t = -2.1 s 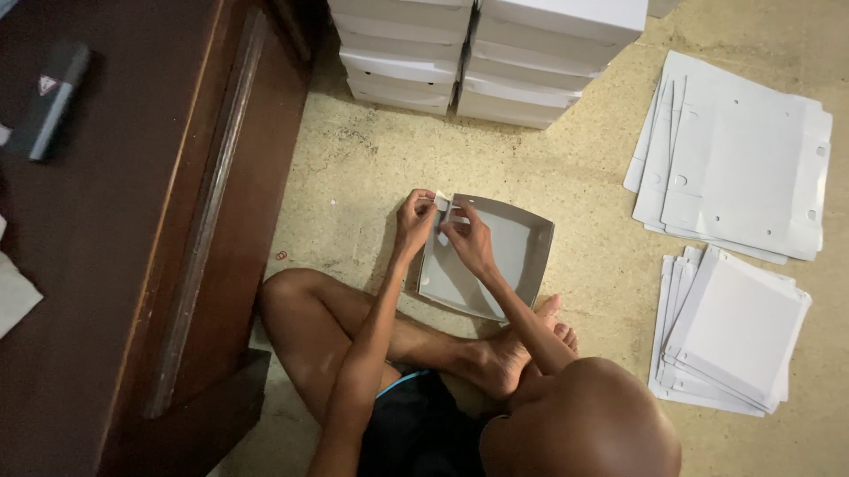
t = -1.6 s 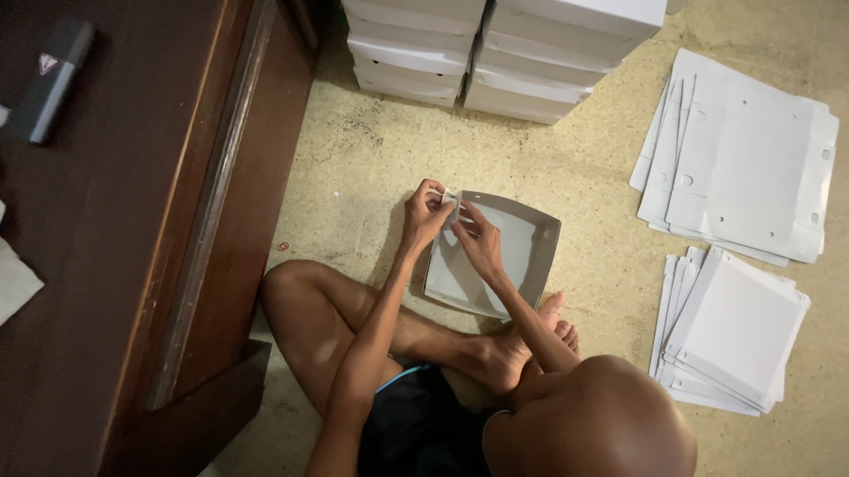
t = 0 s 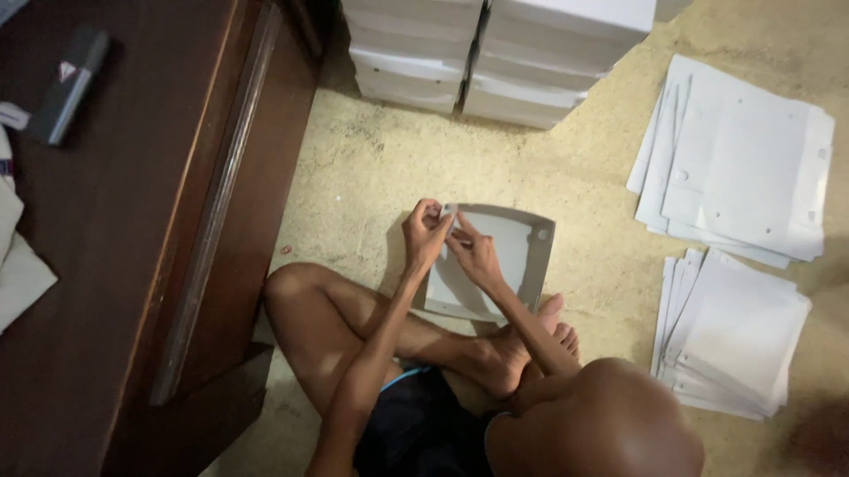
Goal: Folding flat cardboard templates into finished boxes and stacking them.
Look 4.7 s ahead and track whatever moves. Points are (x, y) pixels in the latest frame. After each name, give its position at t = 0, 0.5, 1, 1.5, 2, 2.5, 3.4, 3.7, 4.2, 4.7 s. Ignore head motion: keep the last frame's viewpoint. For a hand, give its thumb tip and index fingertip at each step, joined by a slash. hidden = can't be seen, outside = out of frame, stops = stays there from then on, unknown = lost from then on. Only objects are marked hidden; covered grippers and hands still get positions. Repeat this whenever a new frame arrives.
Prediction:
deep cardboard box base: (488, 262) (484, 268) (476, 275) (471, 270) (449, 247) (409, 187) (367, 162) stops
shallow cardboard box lid: (740, 329) (740, 329) (740, 329) (740, 329) (740, 329) (740, 329) (740, 329) (740, 329) (740, 329) (758, 317)
left hand: (453, 218)/(443, 211) (450, 225)/(438, 217) (445, 232)/(436, 221) (433, 234)/(427, 220) (394, 227)/(396, 212) (351, 205)/(351, 199) (458, 254)/(426, 236) (583, 277)/(570, 241) (682, 337)/(701, 300) (544, 281)/(561, 268)
right hand: (447, 239)/(460, 213) (461, 263)/(459, 236) (649, 278)/(646, 271) (664, 313)/(671, 305) (568, 329)/(563, 315) (563, 326)/(561, 319) (560, 339)/(555, 331) (643, 349)/(663, 336) (655, 347)/(705, 329) (802, 387)/(812, 369)

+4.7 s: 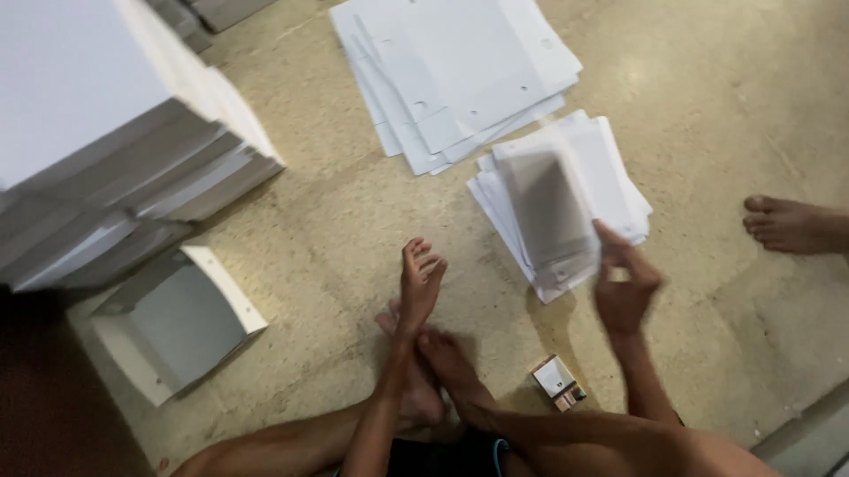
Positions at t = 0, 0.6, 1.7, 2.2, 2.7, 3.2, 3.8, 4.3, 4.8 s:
shallow cardboard box lid: (550, 205) (362, 268) (310, 273) (314, 275) (327, 272) (324, 276) stops
left hand: (391, 301)/(394, 281) (296, 326)/(288, 314) (278, 326)/(237, 323) (310, 336)/(286, 329) (311, 347)/(291, 332) (312, 349)/(294, 337) (316, 347)/(301, 334) stops
right hand: (603, 258)/(598, 238) (449, 280)/(446, 280) (375, 332)/(374, 318) (325, 358)/(339, 349) (319, 340)/(326, 330) (324, 348)/(319, 343) (321, 344)/(319, 340) (320, 344)/(318, 342) (321, 365)/(324, 356)

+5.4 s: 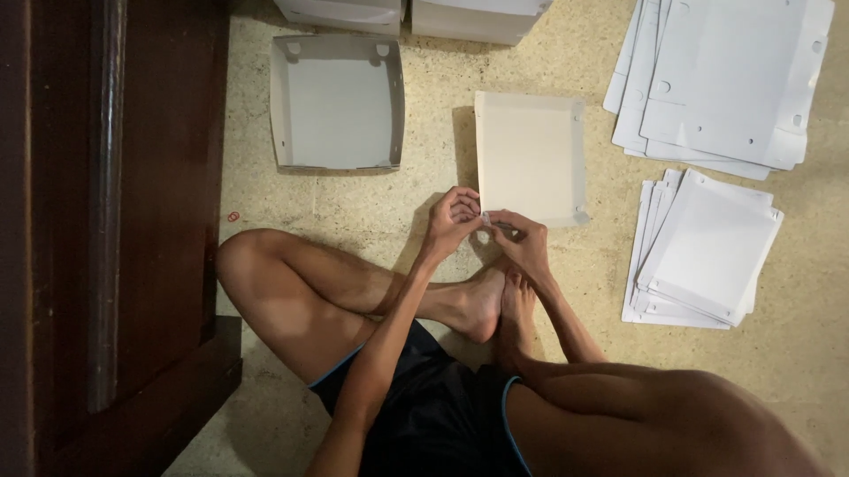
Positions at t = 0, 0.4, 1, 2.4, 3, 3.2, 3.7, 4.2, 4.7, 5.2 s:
shallow cardboard box lid: (531, 158) (532, 160) (530, 167) (544, 166) (552, 165) (562, 166) (563, 167) (559, 164) (541, 155) (519, 158)
left hand: (486, 218)/(478, 197) (488, 218)/(481, 200) (477, 215)/(469, 199) (491, 124)/(482, 111) (494, 126)/(484, 105) (501, 131)/(493, 116) (509, 139)/(507, 128) (513, 121)/(508, 115) (478, 115)/(478, 107) (558, 115)/(579, 82)
right hand: (486, 229)/(488, 223) (484, 228)/(488, 219) (481, 219)/(478, 211) (501, 144)/(500, 138) (503, 126)/(503, 118) (511, 133)/(512, 126) (514, 138)/(513, 128) (510, 120)/(498, 121) (507, 130)/(507, 124) (567, 142)/(580, 117)

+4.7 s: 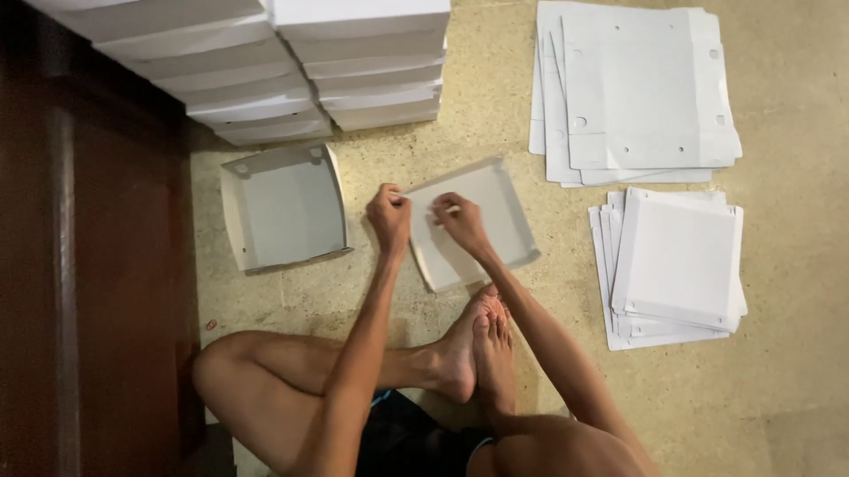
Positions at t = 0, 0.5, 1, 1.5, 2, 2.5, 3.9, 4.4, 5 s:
shallow cardboard box lid: (470, 225) (460, 227) (466, 233) (471, 238) (469, 241) (459, 247) (456, 250) (456, 250) (457, 258)
left hand: (404, 202)/(403, 195) (483, 185)/(493, 154) (494, 167)/(496, 168) (490, 168)/(495, 166) (499, 181)/(499, 180) (484, 196)/(476, 193) (487, 206)/(487, 198) (487, 208)/(485, 195) (490, 197)/(484, 195)
right hand: (438, 207)/(438, 202) (500, 205)/(507, 181) (511, 206)/(504, 180) (515, 198)/(501, 179) (504, 181)/(499, 181) (493, 191)/(488, 189) (496, 204)/(492, 198) (494, 213)/(487, 192) (490, 232)/(486, 191)

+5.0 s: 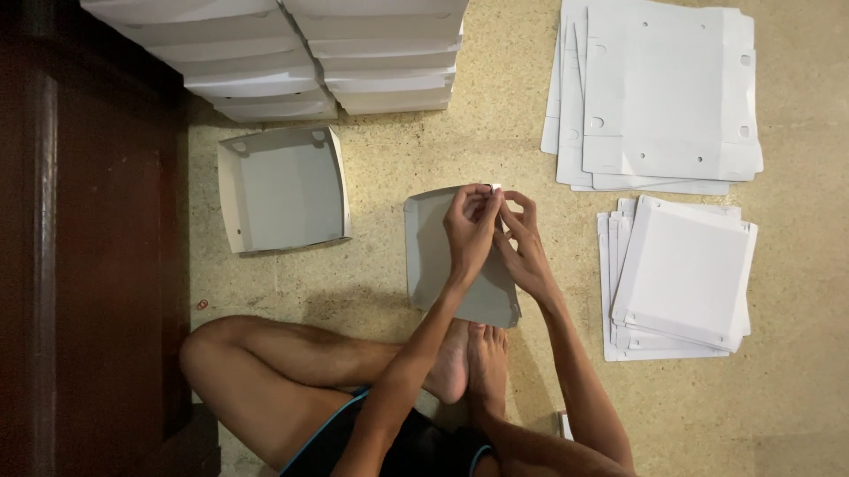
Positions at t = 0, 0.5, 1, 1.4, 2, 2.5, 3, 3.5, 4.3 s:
shallow cardboard box lid: (462, 257) (469, 236) (469, 238) (470, 243) (459, 238) (460, 230) (451, 233) (448, 231) (442, 225)
left hand: (501, 195)/(494, 192) (520, 181)/(510, 177) (401, 191)/(391, 188) (411, 200)/(406, 187) (400, 201)/(399, 186) (439, 220)/(418, 185) (520, 283)/(518, 273) (513, 281)/(513, 273) (500, 262)/(499, 263)
right hand: (497, 231)/(496, 188) (518, 240)/(524, 200) (518, 242)/(523, 209) (518, 243)/(523, 210) (527, 244)/(531, 218) (529, 284)/(526, 266) (516, 276)/(517, 269) (512, 274)/(515, 259) (503, 268)/(514, 255)

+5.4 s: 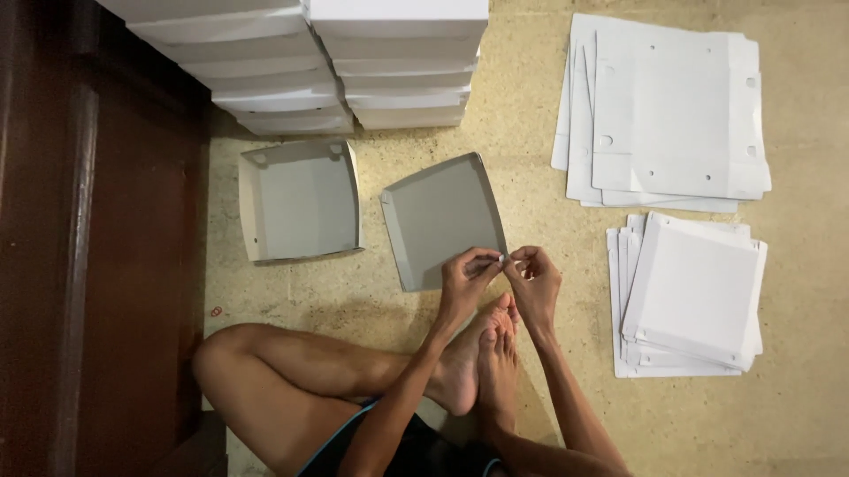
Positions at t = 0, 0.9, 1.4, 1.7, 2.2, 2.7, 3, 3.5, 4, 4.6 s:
shallow cardboard box lid: (444, 223) (449, 227) (449, 235) (456, 238) (452, 241) (456, 239) (457, 238) (456, 241) (472, 254) (538, 219)
left hand: (501, 267)/(501, 256) (501, 268)/(504, 264) (505, 274)/(506, 268) (504, 277)/(508, 259) (408, 223)/(389, 209) (401, 201)/(403, 201) (405, 200)/(403, 204) (404, 201)/(399, 202) (406, 209)/(398, 204) (373, 227)/(349, 198)
right hand: (505, 263)/(513, 260) (506, 271)/(510, 264) (510, 279)/(510, 271) (514, 283)/(514, 275) (503, 285)/(510, 279) (509, 285)/(514, 278) (506, 286)/(514, 279) (508, 288)/(515, 279) (533, 303)/(537, 293) (566, 304)/(575, 291)

